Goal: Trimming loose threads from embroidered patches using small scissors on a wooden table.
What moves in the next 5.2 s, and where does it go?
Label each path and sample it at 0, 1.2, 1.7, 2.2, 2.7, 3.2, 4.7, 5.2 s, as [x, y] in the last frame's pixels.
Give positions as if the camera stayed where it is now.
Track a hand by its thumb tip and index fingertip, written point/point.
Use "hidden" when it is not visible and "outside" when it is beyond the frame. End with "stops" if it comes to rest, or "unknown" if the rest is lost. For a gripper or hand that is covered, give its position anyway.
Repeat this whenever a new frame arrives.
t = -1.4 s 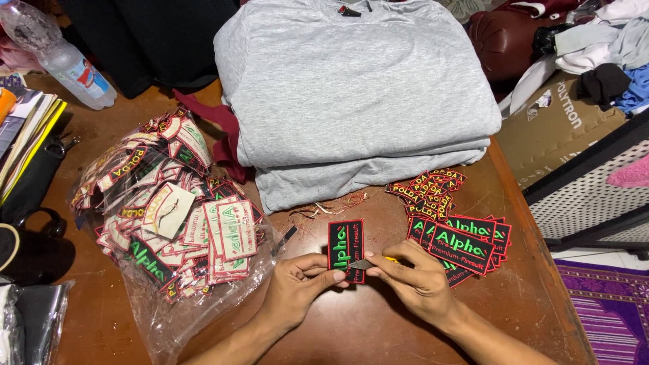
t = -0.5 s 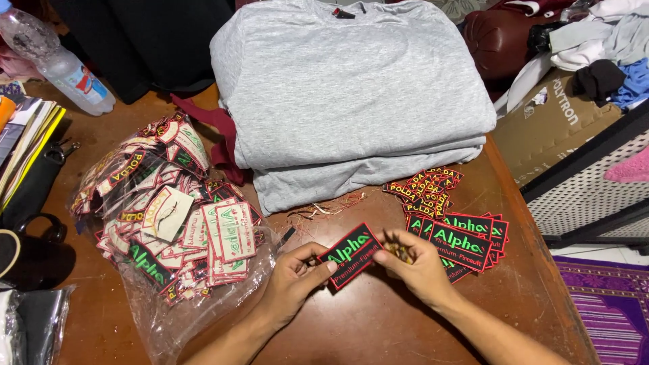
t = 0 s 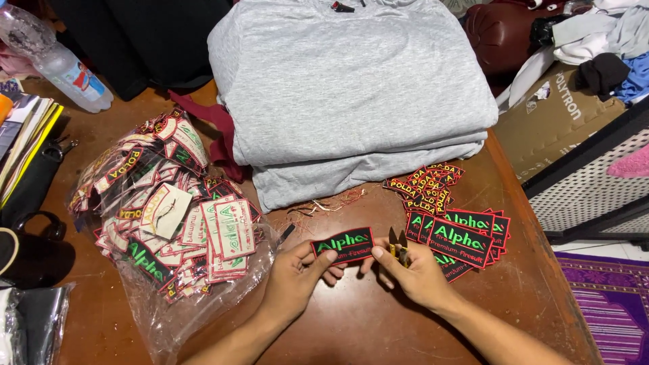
black Alpha embroidered patch: [343, 247] [354, 263] [355, 262] [349, 270] [356, 262] [358, 258] [358, 248] [328, 225]
yellow-handled thread snips: [400, 251] [399, 255] [415, 242] [389, 262] [401, 254] [402, 250] [400, 252] [379, 249]
left hand: [334, 254]/[339, 255] [344, 266]/[343, 274] [343, 267]/[348, 267] [329, 253]/[336, 267] [335, 259]/[337, 260] [335, 258]/[338, 262] [343, 267]/[343, 261] [326, 249]/[334, 239]
right hand: [376, 251]/[364, 249] [370, 258]/[365, 250] [385, 237]/[374, 244] [364, 265]/[369, 271] [373, 253]/[377, 263] [375, 249]/[376, 257] [371, 249]/[388, 265] [367, 262]/[359, 238]

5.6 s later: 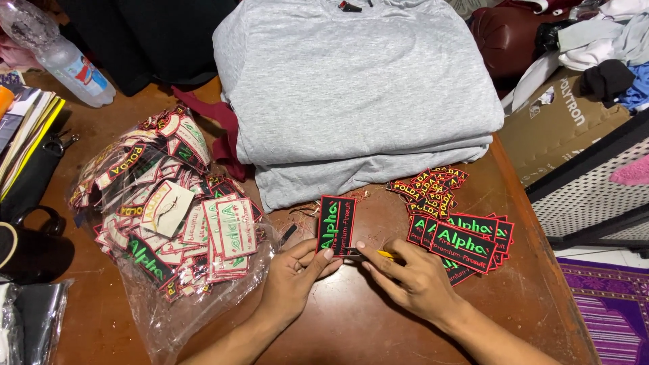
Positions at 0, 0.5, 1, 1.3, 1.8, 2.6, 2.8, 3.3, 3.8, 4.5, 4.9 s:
left hand: [332, 254]/[341, 243] [333, 256]/[342, 245] [332, 254]/[341, 245] [331, 254]/[338, 247] [332, 254]/[338, 246] [333, 256]/[338, 249] [333, 255]/[338, 249] [333, 255]/[338, 249] [329, 251]/[328, 248] [332, 252]/[331, 245] [332, 251]/[334, 246]
right hand: [368, 267]/[358, 247] [365, 271]/[357, 247] [374, 271]/[357, 253] [369, 278]/[357, 262] [375, 265]/[360, 249] [368, 271]/[356, 253] [369, 271]/[356, 253] [370, 273]/[357, 258] [371, 270]/[360, 252] stops

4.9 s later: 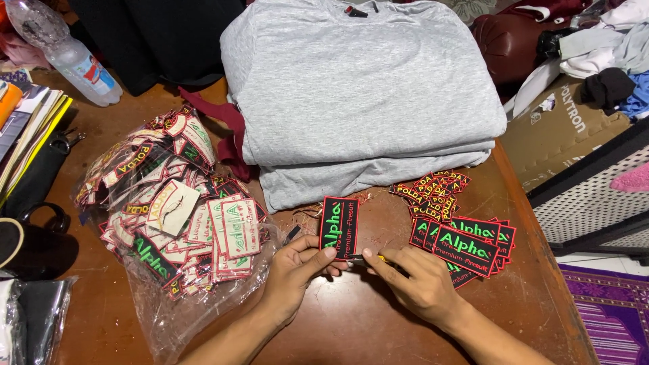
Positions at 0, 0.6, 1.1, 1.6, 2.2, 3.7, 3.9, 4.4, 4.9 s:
black Alpha embroidered patch: [339, 228] [339, 230] [337, 229] [340, 230] [340, 231] [323, 256] [329, 262] [355, 302] [350, 302]
yellow-handled thread snips: [379, 259] [378, 261] [379, 260] [378, 263] [379, 263] [400, 255] [385, 270] [388, 276] [385, 270]
left hand: [335, 252]/[337, 248] [336, 254]/[336, 248] [335, 252]/[336, 247] [336, 254]/[338, 251] [337, 255]/[338, 251] [336, 254]/[328, 238] [341, 261]/[335, 242] [356, 283]/[353, 276] [354, 282]/[349, 277]
right hand: [375, 269]/[367, 253] [371, 274]/[363, 256] [372, 271]/[365, 253] [372, 272]/[364, 255] [372, 273]/[364, 255] [386, 259]/[382, 225] [362, 274]/[362, 269] [370, 280]/[368, 279] [369, 274]/[365, 270]

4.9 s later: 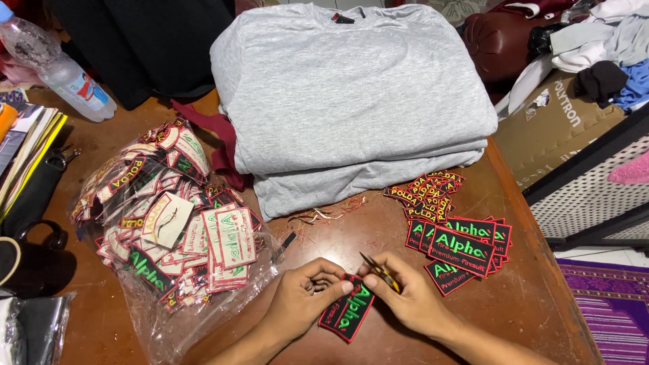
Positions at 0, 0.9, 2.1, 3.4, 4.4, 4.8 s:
black Alpha embroidered patch: [347, 307] [341, 291] [343, 292] [344, 292] [344, 297] [342, 298]
yellow-handled thread snips: [381, 274] [373, 265] [378, 264] [376, 263] [371, 265] [370, 268]
left hand: [350, 287]/[346, 282] [339, 270]/[341, 267] [336, 267]/[341, 266] [336, 270]/[342, 269] stops
right hand: [366, 279]/[361, 275] [365, 279]/[358, 255] [366, 275]/[363, 248] [371, 276]/[360, 253] [374, 275]/[357, 260] [371, 281]/[354, 262]

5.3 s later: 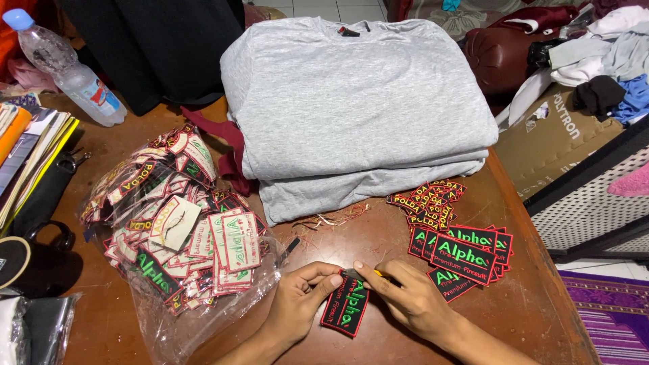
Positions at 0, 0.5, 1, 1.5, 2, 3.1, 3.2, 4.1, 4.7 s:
right hand: [375, 287]/[358, 267] [369, 288]/[359, 264] [367, 289]/[359, 265] [372, 288]/[358, 267] [366, 290]/[357, 267] [370, 284]/[361, 263] [373, 280]/[367, 256] stops

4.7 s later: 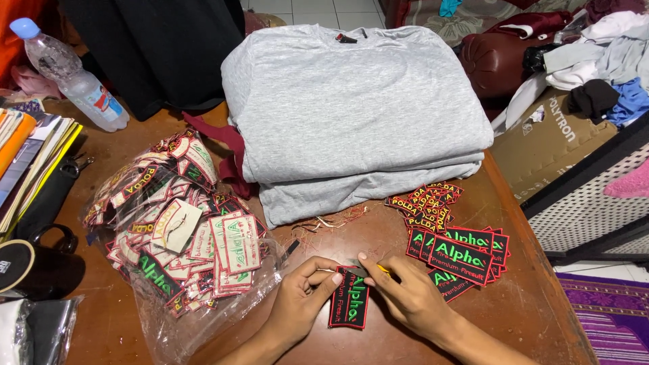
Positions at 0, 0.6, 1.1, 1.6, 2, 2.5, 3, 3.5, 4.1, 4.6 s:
black Alpha embroidered patch: [350, 298] [341, 301] [334, 304] [333, 307] [333, 307] [339, 299] [339, 294] [345, 295] stops
left hand: [340, 279]/[341, 276] [337, 273]/[343, 272] [344, 278]/[349, 274] [344, 280]/[348, 280] [345, 280]/[348, 281] [338, 271]/[339, 270] [331, 268]/[336, 262] [342, 280]/[342, 263] [339, 278]/[339, 265] [343, 279]/[342, 270]
right hand: [369, 282]/[361, 257] [376, 272]/[369, 252] [383, 277]/[367, 263] [383, 279]/[364, 268] [380, 280]/[366, 271] [386, 267]/[373, 256] [368, 288]/[366, 263] stops

